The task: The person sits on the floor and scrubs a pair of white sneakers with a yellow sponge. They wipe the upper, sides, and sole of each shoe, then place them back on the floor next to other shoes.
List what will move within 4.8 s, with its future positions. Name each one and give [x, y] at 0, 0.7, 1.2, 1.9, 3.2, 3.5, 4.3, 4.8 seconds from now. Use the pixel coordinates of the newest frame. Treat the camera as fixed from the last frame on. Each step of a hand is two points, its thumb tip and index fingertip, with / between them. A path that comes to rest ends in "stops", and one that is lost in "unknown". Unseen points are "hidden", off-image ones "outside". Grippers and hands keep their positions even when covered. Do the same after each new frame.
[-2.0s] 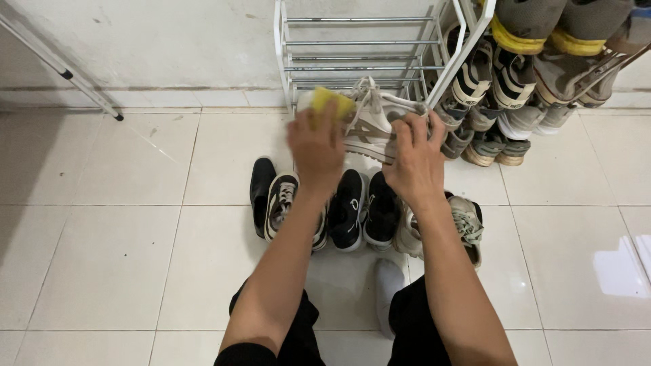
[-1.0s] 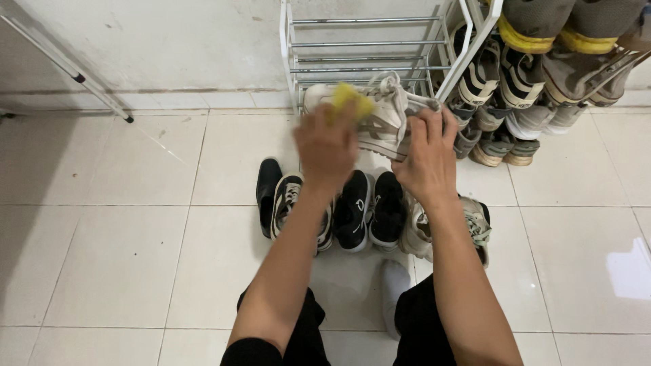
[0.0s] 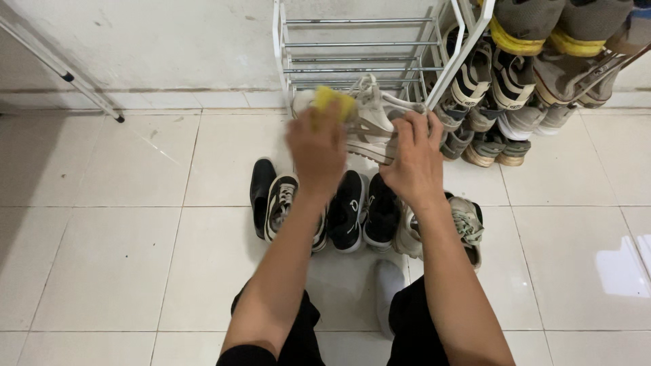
yellow and green sponge: [334, 104] [357, 111] [311, 99] [299, 105] [302, 102] [397, 144] [379, 131] [296, 119]
left hand: [342, 126]/[334, 100] [359, 141]/[357, 110] [321, 113]/[312, 95] [308, 120]/[297, 100] [311, 117]/[303, 98] [387, 161]/[398, 150] [362, 152]/[377, 135] [309, 111]/[290, 112]
right hand: [390, 164]/[395, 124] [381, 160]/[402, 121] [389, 170]/[401, 124] [388, 169]/[392, 128] [387, 170]/[404, 124] [388, 166]/[414, 122] [389, 173]/[408, 118] [377, 167]/[395, 131]

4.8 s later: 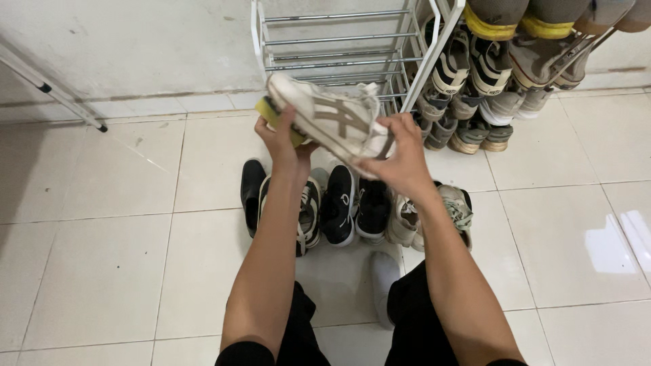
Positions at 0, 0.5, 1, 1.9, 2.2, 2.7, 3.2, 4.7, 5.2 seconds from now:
white sneaker with tan stripes: [338, 119] [338, 112] [353, 95] [358, 119] [353, 115] [351, 112] [347, 123] [355, 140] [358, 139]
yellow and green sponge: [277, 118] [289, 100] [322, 102] [338, 107] [332, 110] [360, 124] [340, 119] [306, 119] [300, 116]
left hand: [289, 108]/[271, 111] [295, 106]/[296, 110] [334, 119]/[321, 100] [344, 126]/[336, 106] [339, 128]/[330, 108] [363, 140]/[359, 119] [344, 133]/[341, 117] [332, 124]/[296, 111] [321, 124]/[299, 110]
right hand: [360, 162]/[375, 125] [358, 138]/[360, 142] [360, 140]/[365, 154] [368, 135]/[363, 149] [365, 138]/[369, 143] [374, 140]/[376, 139] [360, 142]/[363, 141] [382, 124]/[383, 132] [381, 137]/[398, 124]

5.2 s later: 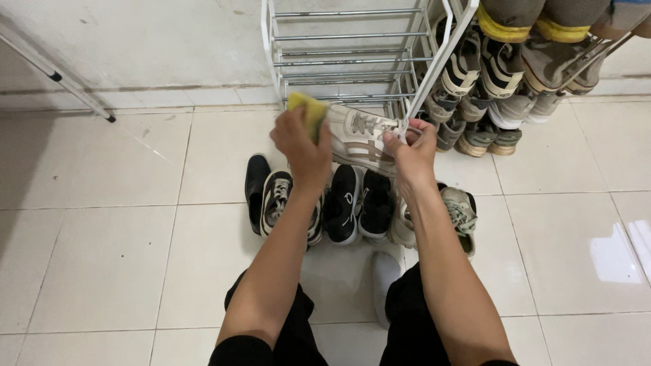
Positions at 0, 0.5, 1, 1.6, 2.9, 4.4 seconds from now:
white sneaker with tan stripes: [364, 137] [363, 131] [377, 133] [380, 137] [378, 131] [367, 134]
yellow and green sponge: [307, 112] [338, 101] [378, 112] [372, 117] [364, 115] [359, 117]
left hand: [328, 120]/[306, 106] [335, 119]/[340, 100] [380, 134]/[376, 119] [373, 137]/[369, 123] [371, 133]/[362, 115] [359, 135]/[354, 122]

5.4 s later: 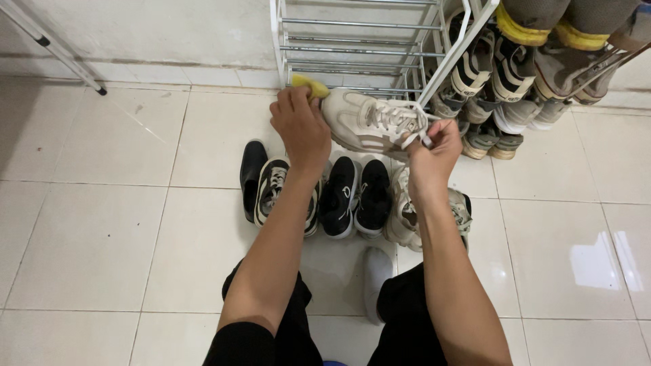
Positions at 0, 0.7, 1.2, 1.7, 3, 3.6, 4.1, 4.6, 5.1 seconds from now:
white sneaker with tan stripes: [382, 125] [383, 122] [351, 124] [358, 136] [372, 132] [378, 134] [372, 116] [369, 114] [376, 125]
yellow and green sponge: [309, 87] [307, 101] [286, 90] [292, 86] [337, 93] [340, 95] [404, 130] [405, 135] [325, 84]
left hand: [319, 101]/[312, 91] [331, 103]/[307, 95] [321, 110]/[292, 81] [305, 92]/[291, 83] [338, 111]/[343, 97] [334, 112]/[340, 102] [393, 149]/[398, 133] [389, 150]/[395, 142] [333, 106]/[329, 90]
right hand: [406, 137]/[428, 134] [414, 134]/[437, 127] [411, 140]/[426, 113] [398, 162]/[401, 124] [397, 165]/[424, 109] [398, 163]/[429, 110] [395, 154]/[434, 109] [396, 155]/[425, 113] [400, 159]/[426, 116]

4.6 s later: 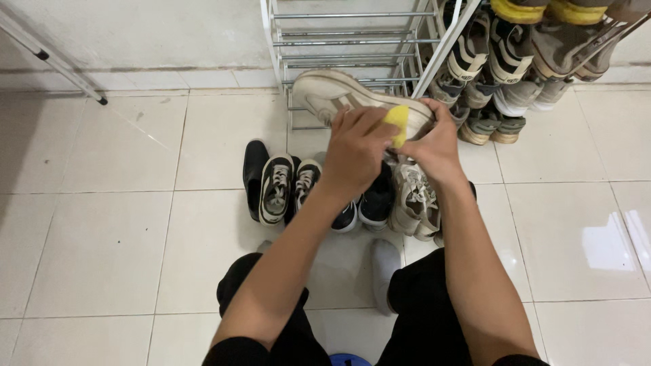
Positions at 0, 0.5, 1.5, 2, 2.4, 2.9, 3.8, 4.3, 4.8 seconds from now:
white sneaker with tan stripes: [360, 106] [367, 116] [353, 118] [367, 129] [366, 126] [355, 106] [366, 121] [355, 124] [357, 132]
yellow and green sponge: [396, 124] [313, 78] [390, 115] [357, 102] [336, 88] [401, 122] [344, 97] [385, 113] [304, 93]
left hand: [381, 139]/[386, 131] [323, 99]/[318, 84] [380, 132]/[382, 120] [354, 120]/[358, 113] [334, 105]/[335, 95] [383, 134]/[390, 124] [341, 118]/[341, 103] [381, 133]/[380, 120] [307, 107]/[304, 92]
right hand: [389, 144]/[416, 101] [393, 148]/[417, 104] [375, 149]/[404, 102] [382, 156]/[409, 105] [385, 155]/[412, 100] [380, 144]/[413, 94] [383, 147]/[414, 95] [381, 142]/[398, 103] [383, 158]/[404, 102]

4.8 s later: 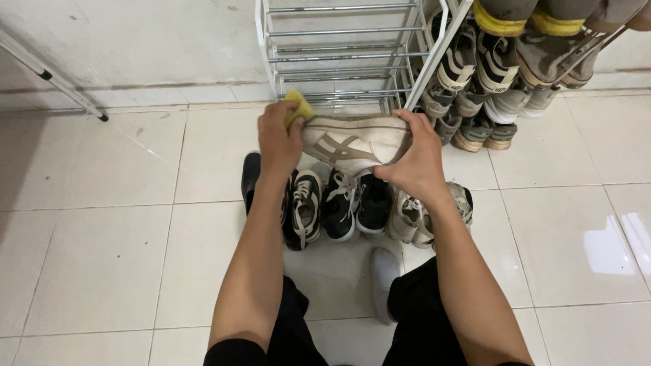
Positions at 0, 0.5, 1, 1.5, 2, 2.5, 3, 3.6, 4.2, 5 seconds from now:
white sneaker with tan stripes: [350, 142] [359, 141] [355, 122] [359, 131] [348, 132] [331, 132] [346, 146] [347, 147] [350, 142] [359, 137]
yellow and green sponge: [298, 107] [355, 115] [383, 126] [309, 99] [289, 91] [384, 130] [304, 111] [293, 111] [359, 125] [321, 106]
left hand: [302, 120]/[298, 106] [348, 134]/[352, 115] [376, 148]/[376, 133] [314, 120]/[309, 107] [292, 106]/[291, 91] [379, 149]/[381, 138] [306, 125]/[306, 113] [293, 125]/[292, 113] [354, 139]/[357, 130] [320, 127]/[322, 113]
right hand: [376, 167]/[394, 113] [380, 164]/[402, 112] [388, 153]/[407, 119] [385, 154]/[403, 120] [367, 162]/[399, 111] [369, 152]/[385, 114] [367, 169]/[385, 115] [372, 169]/[391, 115] [372, 167]/[395, 118] [387, 163]/[399, 118]

